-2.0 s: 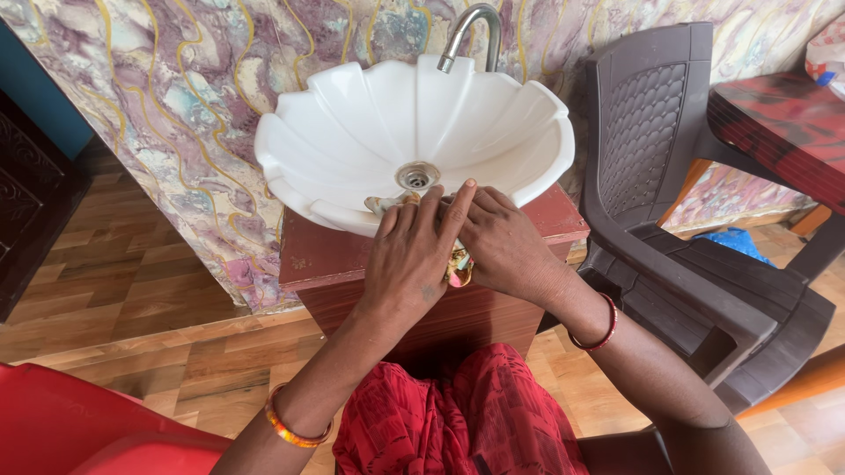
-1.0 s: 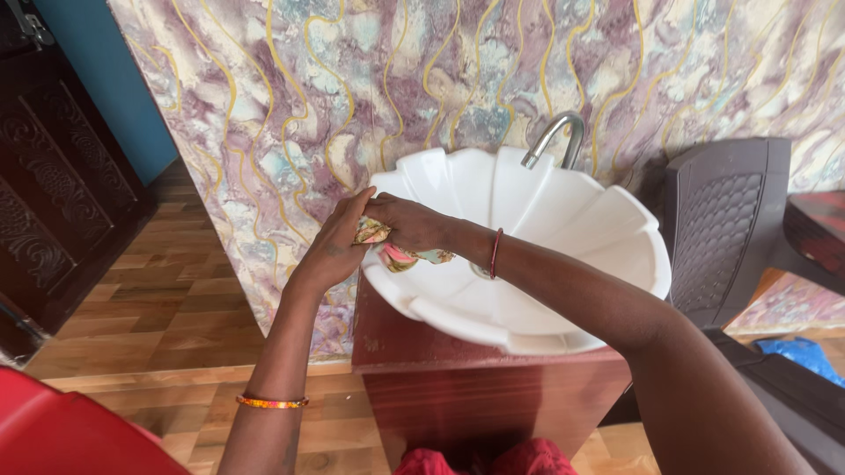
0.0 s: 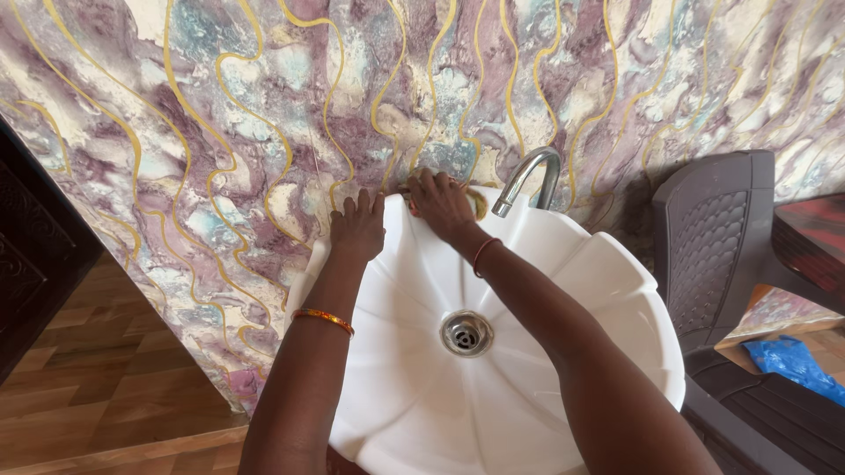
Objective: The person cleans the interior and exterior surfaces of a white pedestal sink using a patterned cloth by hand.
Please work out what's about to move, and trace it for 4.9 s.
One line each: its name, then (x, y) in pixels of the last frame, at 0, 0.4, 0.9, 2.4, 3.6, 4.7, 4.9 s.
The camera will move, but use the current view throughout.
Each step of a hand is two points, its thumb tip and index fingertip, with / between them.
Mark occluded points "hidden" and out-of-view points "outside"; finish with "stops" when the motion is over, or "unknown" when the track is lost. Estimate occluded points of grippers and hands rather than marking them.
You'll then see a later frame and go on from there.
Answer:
patterned cloth: (462, 203) (453, 208) (482, 229) (533, 395) (393, 366) (347, 217) (364, 217)
left hand: (384, 234)/(378, 197) (381, 245)/(391, 216) (389, 269)/(387, 243) (505, 413)/(475, 382) (372, 374)/(378, 327) (327, 218)/(327, 210) (350, 221)/(345, 213)
right hand: (423, 201)/(416, 179) (451, 243)/(447, 217) (499, 264)/(490, 223) (549, 433)/(537, 408) (401, 378)/(376, 355) (360, 229)/(344, 200) (376, 215)/(356, 193)

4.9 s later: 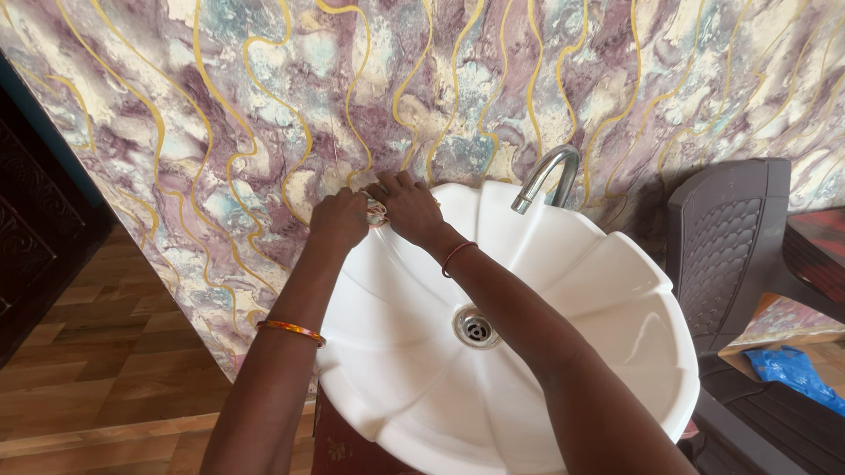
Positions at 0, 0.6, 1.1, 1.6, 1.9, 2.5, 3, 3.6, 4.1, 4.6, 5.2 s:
patterned cloth: (376, 211) (415, 187) (380, 193) (428, 198) (419, 195) (369, 204) (351, 253) (337, 286) (357, 358) (405, 395) (515, 407)
left hand: (362, 215)/(357, 207) (399, 201)/(396, 196) (371, 202)/(368, 192) (429, 230)/(427, 217) (403, 220)/(399, 211) (346, 217)/(347, 211) (315, 243)/(320, 233) (292, 287)/(306, 265) (297, 382)/(319, 346) (359, 441)/(379, 392) (494, 456)/(501, 422)
right hand: (388, 210)/(369, 188) (422, 193)/(418, 177) (396, 201)/(382, 170) (450, 208)/(456, 193) (424, 206)/(429, 183) (372, 218)/(358, 196) (354, 250)/(330, 228) (365, 282)/(318, 262) (393, 352)/(331, 350) (458, 394)/(397, 405) (595, 432)/(517, 422)

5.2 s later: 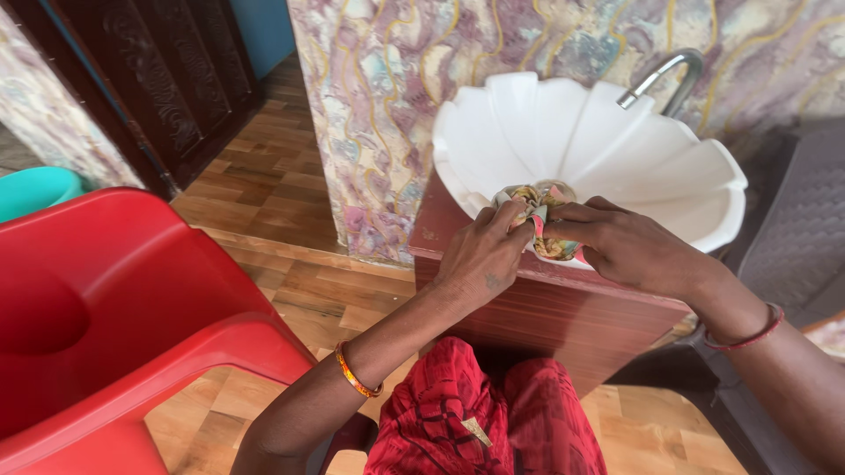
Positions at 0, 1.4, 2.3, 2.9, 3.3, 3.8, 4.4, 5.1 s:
patterned cloth: (541, 219) (700, 235) (692, 213) (655, 174) (631, 162) (625, 161) (615, 177) (637, 198)
left hand: (516, 246)/(529, 225) (666, 264)/(667, 251) (660, 220)/(660, 219) (632, 180)/(635, 173) (596, 164)/(603, 149) (603, 176)/(601, 148) (604, 203)/(587, 188) (616, 226)/(604, 225)
right hand: (594, 252)/(539, 231) (719, 264)/(699, 229) (714, 217)/(695, 189) (673, 170)/(661, 151) (653, 162)/(636, 137) (646, 158)/(623, 143) (646, 161)/(624, 153) (663, 179)/(644, 175)

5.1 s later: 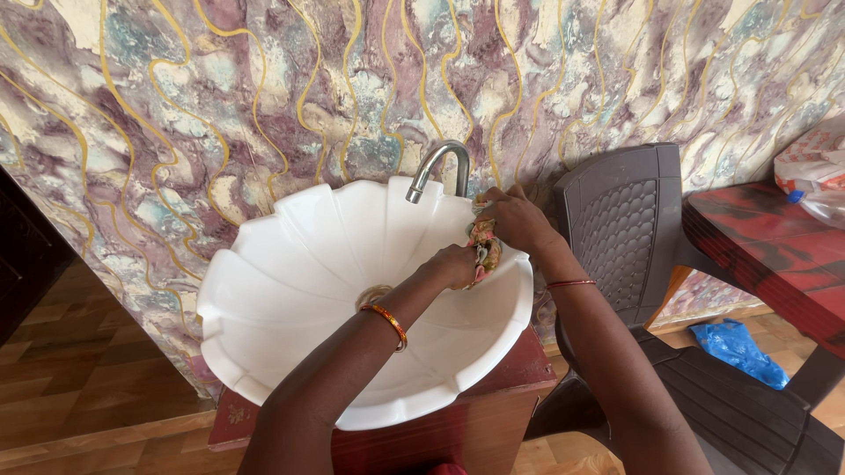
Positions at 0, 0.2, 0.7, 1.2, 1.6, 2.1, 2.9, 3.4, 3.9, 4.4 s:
patterned cloth: (483, 245) (492, 254) (518, 273) (499, 306) (446, 346) (395, 370) (322, 367) (258, 344) (224, 319) (232, 279)
left hand: (478, 274)/(469, 276) (486, 279)/(470, 275) (481, 300)/(493, 287) (438, 317)/(473, 302) (390, 357)/(418, 342) (335, 370)/(377, 353) (311, 388)/(315, 336) (240, 362)/(251, 332) (225, 324)/(228, 298) (216, 290)/(219, 266)
right hand: (495, 226)/(479, 226) (512, 238)/(491, 233) (549, 274)/(511, 261) (537, 311)/(496, 290) (491, 355)/(457, 334) (449, 391)/(420, 367) (351, 422)/(334, 373) (294, 369)/(257, 346) (253, 315)/(226, 312) (252, 270)/(227, 259)

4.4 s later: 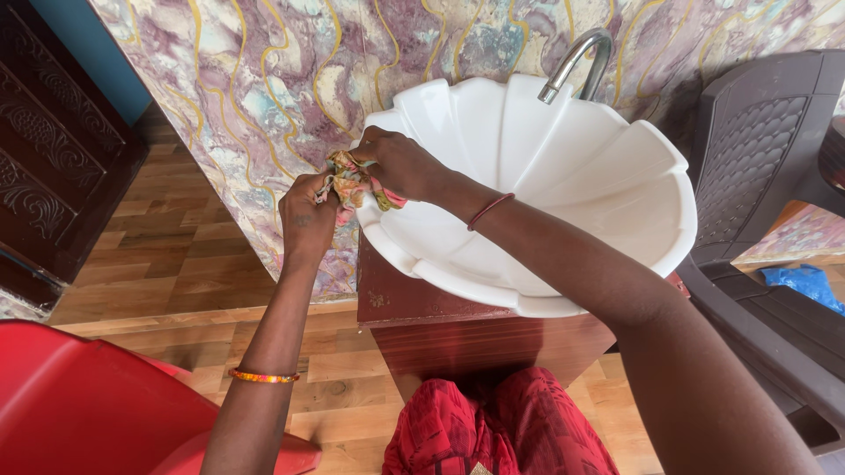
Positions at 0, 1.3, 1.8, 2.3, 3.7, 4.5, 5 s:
patterned cloth: (351, 182) (435, 116) (436, 122) (445, 148) (435, 185) (488, 237) (526, 260)
left hand: (335, 192)/(337, 168) (403, 118)/(416, 105) (413, 133)/(425, 108) (414, 139)/(421, 129) (415, 165)/(412, 163) (483, 264)/(452, 238) (519, 287)/(492, 246)
right hand: (372, 175)/(348, 161) (459, 121)/(456, 98) (441, 141)/(443, 96) (452, 142)/(439, 125) (436, 200)/(432, 169) (490, 244)/(481, 237) (520, 259)/(520, 255)

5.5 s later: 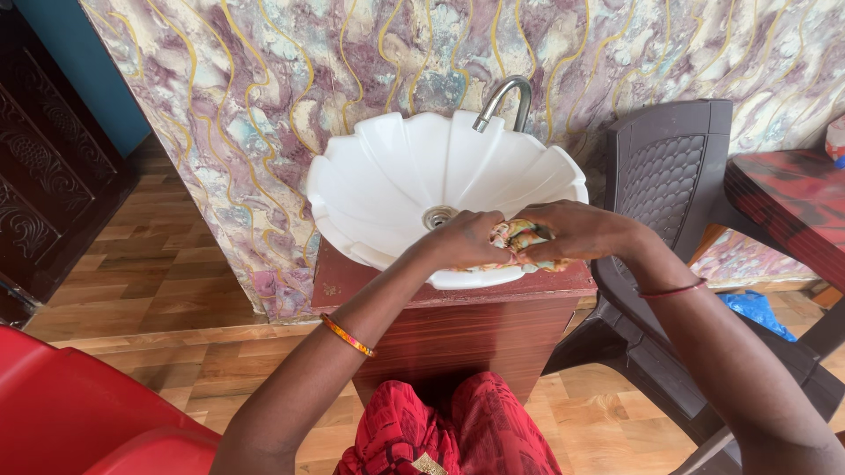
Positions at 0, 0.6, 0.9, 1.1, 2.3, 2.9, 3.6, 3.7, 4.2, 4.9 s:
patterned cloth: (522, 241) (545, 257) (517, 268) (483, 277) (342, 250) (349, 261) (443, 284) (454, 285) (554, 261) (585, 235)
left hand: (500, 267)/(492, 236) (520, 281)/(527, 237) (483, 282)/(499, 249) (454, 295)/(472, 256) (318, 261)/(346, 218) (331, 276)/(357, 230) (411, 291)/(445, 252) (426, 296)/(460, 259) (533, 279)/(546, 238) (571, 242)/(566, 223)
right hand: (520, 262)/(512, 228) (545, 283)/(540, 229) (513, 296)/(517, 242) (477, 305)/(488, 247) (370, 268)/(340, 224) (381, 270)/(353, 244) (478, 307)/(448, 271) (495, 304)/(462, 271) (574, 285)/(550, 252) (588, 251)/(579, 228)

